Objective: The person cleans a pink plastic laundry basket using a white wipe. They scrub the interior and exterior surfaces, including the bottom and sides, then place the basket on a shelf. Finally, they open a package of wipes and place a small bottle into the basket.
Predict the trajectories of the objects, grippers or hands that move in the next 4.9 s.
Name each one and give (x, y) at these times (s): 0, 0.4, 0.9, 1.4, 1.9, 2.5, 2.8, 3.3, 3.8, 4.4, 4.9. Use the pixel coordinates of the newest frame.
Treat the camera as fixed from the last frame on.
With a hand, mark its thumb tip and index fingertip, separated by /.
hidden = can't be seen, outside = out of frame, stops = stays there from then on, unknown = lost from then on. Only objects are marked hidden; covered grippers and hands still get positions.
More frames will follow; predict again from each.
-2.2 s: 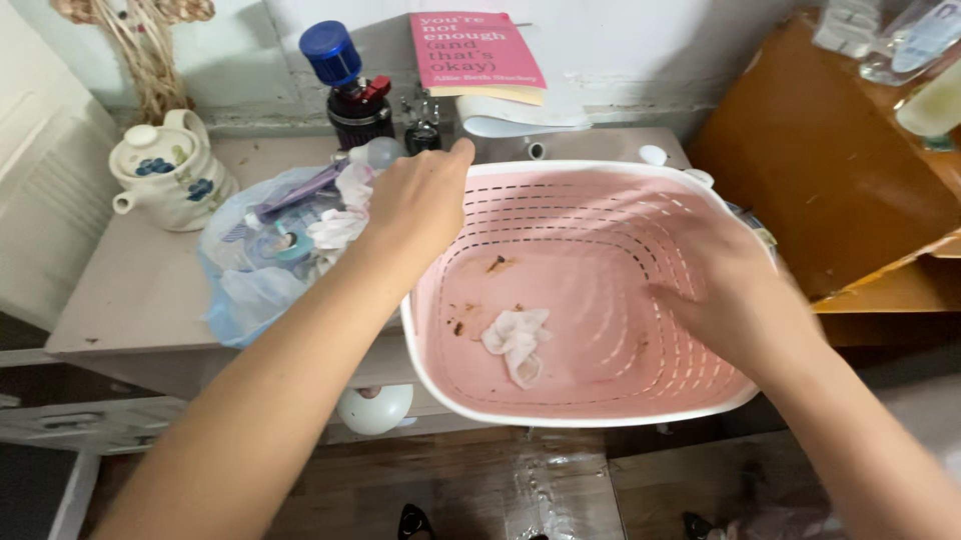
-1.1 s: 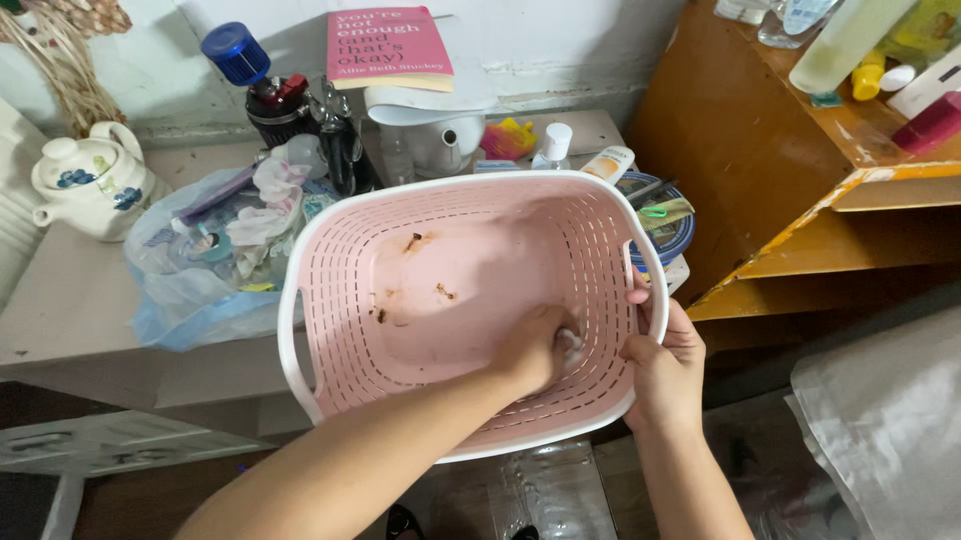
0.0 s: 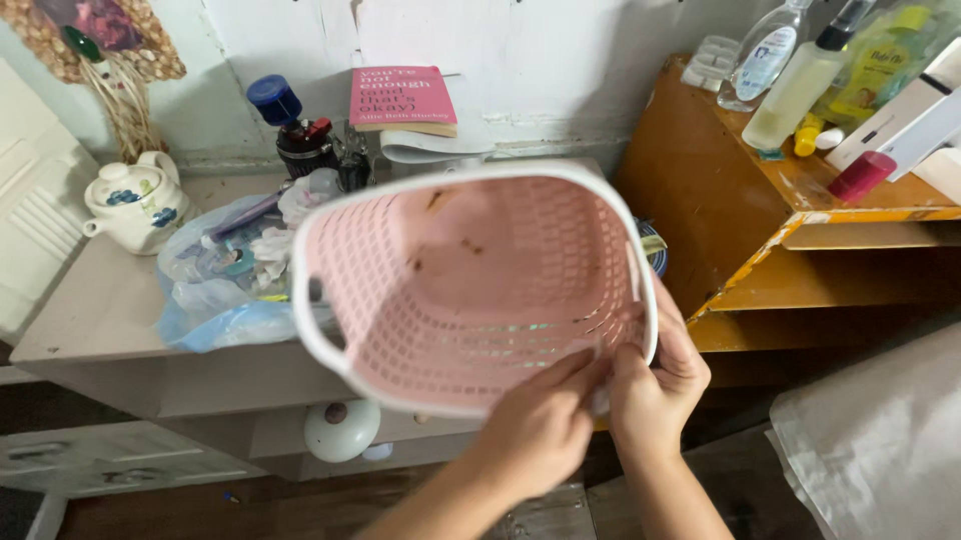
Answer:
pink plastic basket: (473, 288) (475, 281) (473, 284) (482, 291) (472, 284) (493, 271) (485, 240) (482, 265) (464, 261) (462, 257) (481, 253)
white wipe: (599, 396) (594, 362) (590, 333) (595, 385) (584, 347) (467, 344) (473, 342) (408, 333) (433, 295) (525, 325) (495, 337)
left hand: (582, 406)/(600, 366) (557, 394)/(576, 361) (559, 370)/(570, 339) (584, 394)/(597, 361) (564, 391)/(583, 360) (472, 379)/(488, 344) (467, 373)/(488, 346) (456, 392)/(442, 345) (457, 328)/(453, 305) (528, 363)/(544, 326) (488, 369)/(500, 343)
right hand: (629, 348)/(629, 308) (616, 350)/(614, 327) (613, 366)/(610, 350) (619, 370)/(618, 354) (611, 369)/(606, 357) (643, 309)/(631, 280) (581, 307)/(663, 226) (575, 318)/(608, 247) (567, 316)/(596, 247) (570, 318)/(595, 248) (579, 304)/(605, 235)

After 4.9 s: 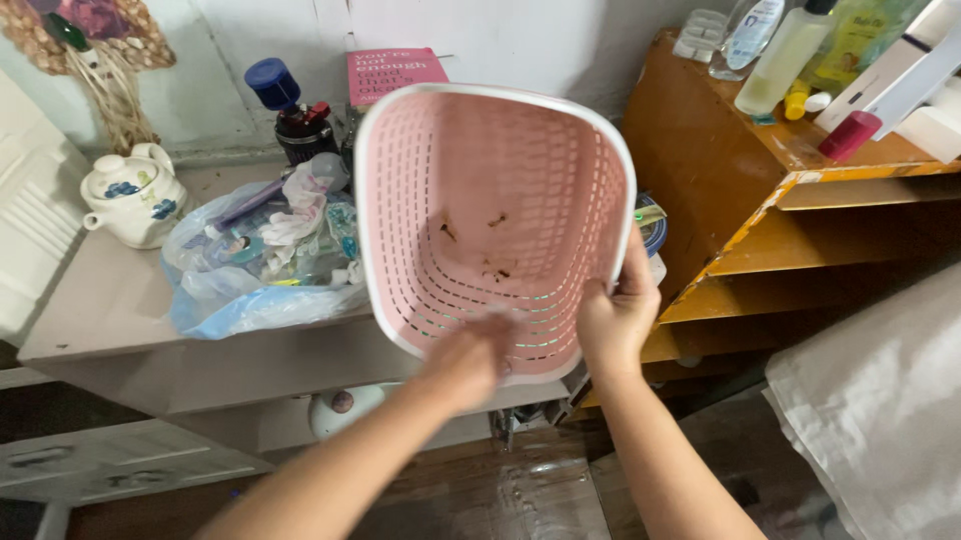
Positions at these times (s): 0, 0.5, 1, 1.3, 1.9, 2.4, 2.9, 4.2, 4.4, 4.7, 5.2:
pink plastic basket: (494, 233) (504, 233) (477, 222) (472, 257) (453, 267) (438, 280) (464, 261) (464, 240) (480, 226) (475, 233) (452, 211)
white wipe: (508, 316) (462, 317) (510, 317) (471, 321) (456, 283) (487, 310) (433, 318) (505, 307) (500, 311) (492, 317) (478, 328)
left hand: (500, 349)/(509, 324) (464, 386)/(469, 336) (515, 364)/(518, 325) (492, 371)/(482, 346) (462, 318)/(467, 286) (499, 341)/(499, 316) (434, 353)/(443, 332) (511, 307)/(512, 311) (519, 334)/(525, 324) (499, 405)/(494, 349) (483, 355)/(489, 335)
right hand: (592, 277)/(615, 209) (608, 262)/(622, 188) (552, 340)/(586, 305) (594, 315)/(617, 252) (591, 311)/(606, 251) (589, 307)/(597, 246) (596, 274)/(611, 217) (559, 302)/(583, 262) (569, 293)/(601, 249) (571, 279)/(595, 221) (522, 329)/(555, 274)

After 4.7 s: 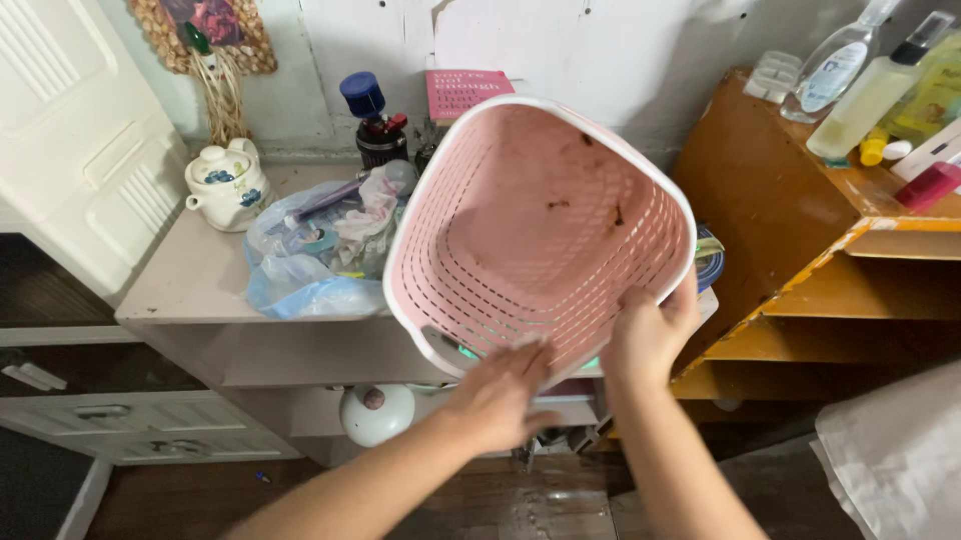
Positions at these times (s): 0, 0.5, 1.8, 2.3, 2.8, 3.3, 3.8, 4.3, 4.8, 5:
pink plastic basket: (538, 240) (516, 217) (515, 256) (503, 271) (524, 290) (520, 346) (514, 332) (507, 328) (508, 328) (506, 320)
white wipe: (541, 323) (527, 331) hidden (569, 289) (525, 254) (522, 277) (537, 265) (544, 280) (550, 294) (531, 245)
left hand: (539, 409)/(539, 353) (529, 358)/(537, 340) (534, 330)/(531, 334) (567, 306)/(560, 309) (524, 271)/(519, 287) (509, 294)/(516, 296) (539, 273)/(546, 268) (542, 282)/(547, 280) (547, 305)/(554, 306) (538, 266)/(544, 267)
right hand: (627, 293)/(657, 240) (572, 336)/(610, 287) (636, 327)/(652, 269) (628, 322)/(640, 274) (636, 363)/(646, 308) (609, 299)/(609, 251) (606, 282)/(599, 238) (602, 277)/(594, 238) (602, 271)/(600, 226) (601, 270)/(597, 227)

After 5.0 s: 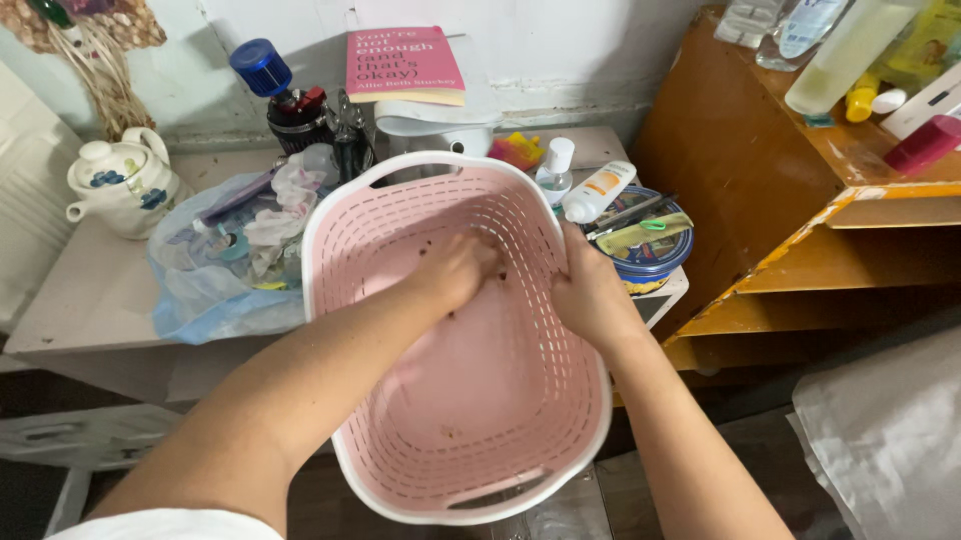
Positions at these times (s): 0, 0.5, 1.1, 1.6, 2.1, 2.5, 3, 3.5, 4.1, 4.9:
pink plastic basket: (458, 337) (461, 340) (464, 342) (464, 348) (464, 350) (468, 356) (468, 364) (463, 358) (473, 357) (476, 350)
white wipe: (488, 243) hidden hidden (488, 316) (474, 278) (553, 378) (492, 282) (520, 423) (476, 427) (492, 263)
left hand: (496, 267)/(504, 266) (498, 288)/(502, 287) (500, 281)/(506, 274) (486, 318)/(490, 328) (473, 281)/(476, 281) (541, 382)/(565, 385) (495, 353)/(514, 287) (470, 423)/(511, 438) (440, 427)/(460, 428) (471, 300)/(468, 277)
right hand: (563, 273)/(557, 221) (566, 274)/(559, 219) (567, 274)/(569, 217) (566, 269)/(567, 210) (560, 270)/(554, 210) (563, 268)/(552, 209) (554, 266)/(543, 210) (552, 262)/(534, 210) (557, 260)/(533, 205) (552, 251)/(544, 194)

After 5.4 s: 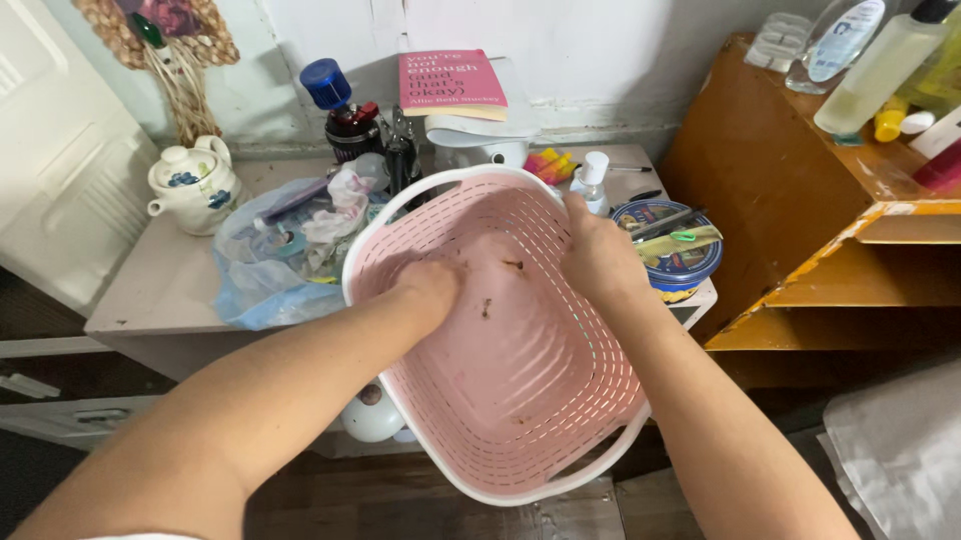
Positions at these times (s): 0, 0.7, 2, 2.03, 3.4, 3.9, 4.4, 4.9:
pink plastic basket: (499, 333) (497, 339) (438, 298) (436, 302) (480, 229) (470, 230) (482, 238) (484, 264)
white wipe: hidden hidden hidden hidden (550, 211) (598, 222) (604, 202) (446, 114)
left hand: (441, 293)/(450, 283) (463, 307)/(472, 297) (506, 191)/(521, 183) (501, 194)/(518, 187) (570, 339)/(561, 257) (591, 317)/(598, 241) (619, 324)/(623, 234) (470, 169)/(466, 122)
right hand: (574, 245)/(570, 199) (574, 246)/(567, 202) (556, 289)/(549, 220) (568, 266)/(564, 206) (637, 258)/(620, 290) (660, 259)/(614, 284) (671, 267)/(629, 295) (572, 236)/(604, 221)

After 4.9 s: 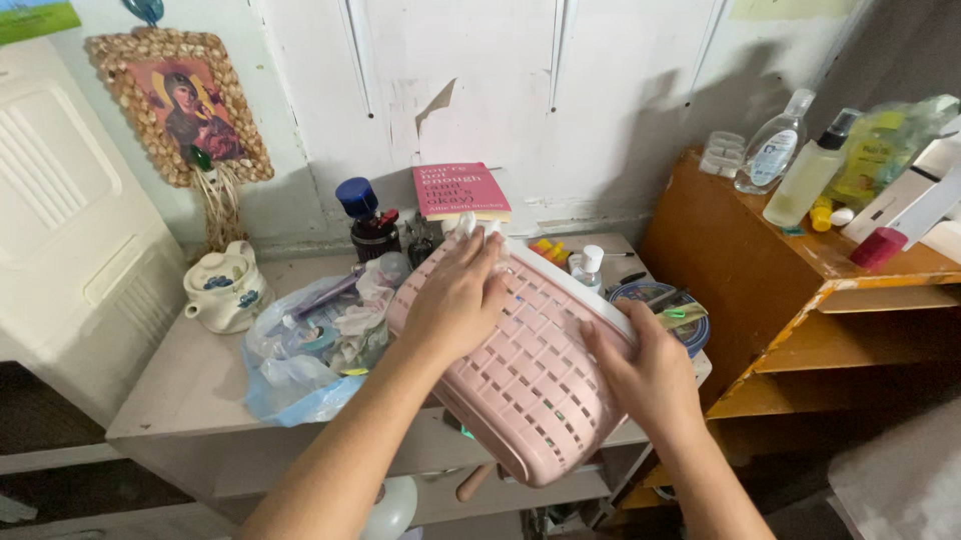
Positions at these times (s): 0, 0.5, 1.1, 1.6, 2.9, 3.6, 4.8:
pink plastic basket: (518, 353) (530, 346) (508, 337) (497, 324) (512, 374) (482, 310) (483, 307)
white wipe: (478, 231) (433, 272) (522, 298) (589, 300) hidden (597, 234) (559, 359)
left hand: (500, 273)/(492, 236) (469, 321)/(458, 276) (566, 393)/(541, 326) (622, 395)/(590, 323) (511, 188)/(499, 224) (617, 306)/(626, 271) (535, 406)/(559, 368)
right hand: (593, 326)/(615, 311) (598, 308)/(603, 320) (594, 303)/(601, 316) (619, 300)/(616, 310) (668, 358)/(631, 369) (607, 323)/(599, 337) (576, 301)/(569, 314)

